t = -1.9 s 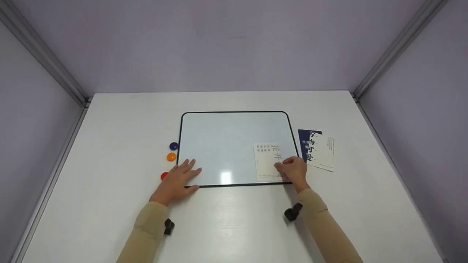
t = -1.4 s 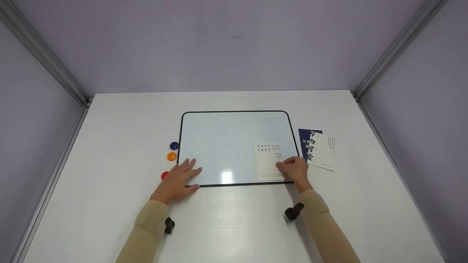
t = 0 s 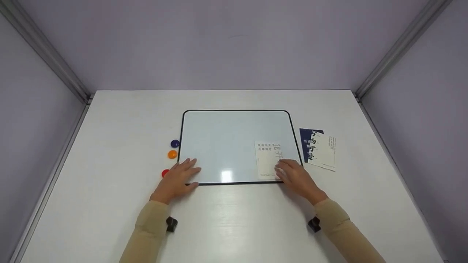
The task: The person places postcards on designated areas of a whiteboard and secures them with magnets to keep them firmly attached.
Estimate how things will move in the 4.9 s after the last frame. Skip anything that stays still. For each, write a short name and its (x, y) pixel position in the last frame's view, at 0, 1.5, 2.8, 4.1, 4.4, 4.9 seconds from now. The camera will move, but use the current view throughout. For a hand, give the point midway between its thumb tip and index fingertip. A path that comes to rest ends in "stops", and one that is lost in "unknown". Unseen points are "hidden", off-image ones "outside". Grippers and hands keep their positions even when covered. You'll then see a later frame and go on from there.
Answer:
round dark blue magnet: (175, 144) (175, 144) (175, 144) (174, 142) (176, 140) (182, 137)
left hand: (201, 174) (180, 153) (176, 144) (176, 141) (177, 140) (184, 137)
right hand: (277, 168) (274, 176) stops

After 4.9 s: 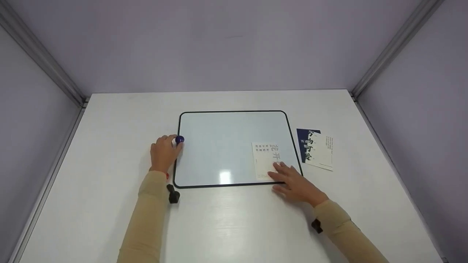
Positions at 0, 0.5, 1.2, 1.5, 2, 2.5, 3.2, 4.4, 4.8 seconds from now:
round dark blue magnet: (179, 140) (190, 139) (205, 140) (212, 141) (224, 143) (234, 144) (244, 146) (253, 145) (256, 145)
left hand: (181, 139) (192, 139) (206, 140) (213, 141) (224, 143) (234, 143) (244, 145) (253, 144) (257, 143)

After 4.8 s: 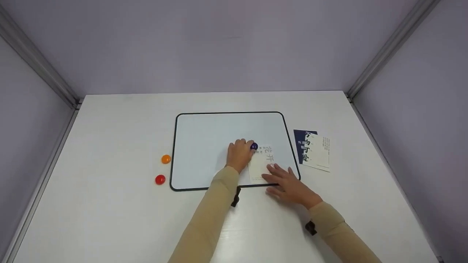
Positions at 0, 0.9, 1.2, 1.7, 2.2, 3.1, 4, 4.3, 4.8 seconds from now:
left hand: (254, 145) (256, 143) (257, 143) (258, 142) (256, 143) (252, 148) (242, 160) (233, 165) (223, 168)

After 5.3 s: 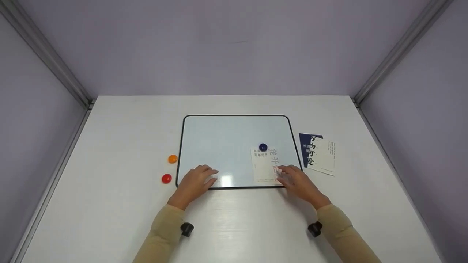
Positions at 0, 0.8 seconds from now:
left hand: (218, 174) (202, 182)
right hand: (277, 172) (288, 170)

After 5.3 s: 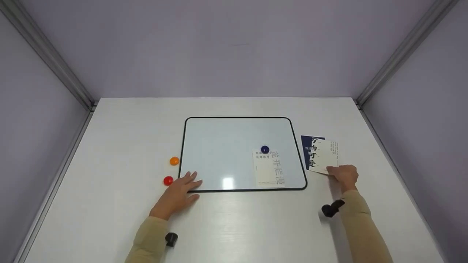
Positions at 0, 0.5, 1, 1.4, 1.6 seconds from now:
cream postcard with bold black calligraphy: (324, 157) (324, 156) (324, 155) (314, 154) (309, 153)
right hand: (334, 169) (337, 168) (336, 167) (326, 164) (321, 164)

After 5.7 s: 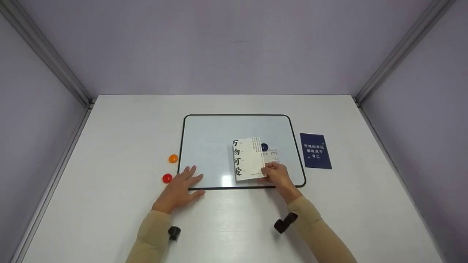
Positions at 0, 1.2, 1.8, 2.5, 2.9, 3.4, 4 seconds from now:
cream postcard with bold black calligraphy: (249, 159) (238, 164) stops
right hand: (262, 168) (251, 174) (252, 176) (251, 177) (252, 177) (253, 177) (256, 176)

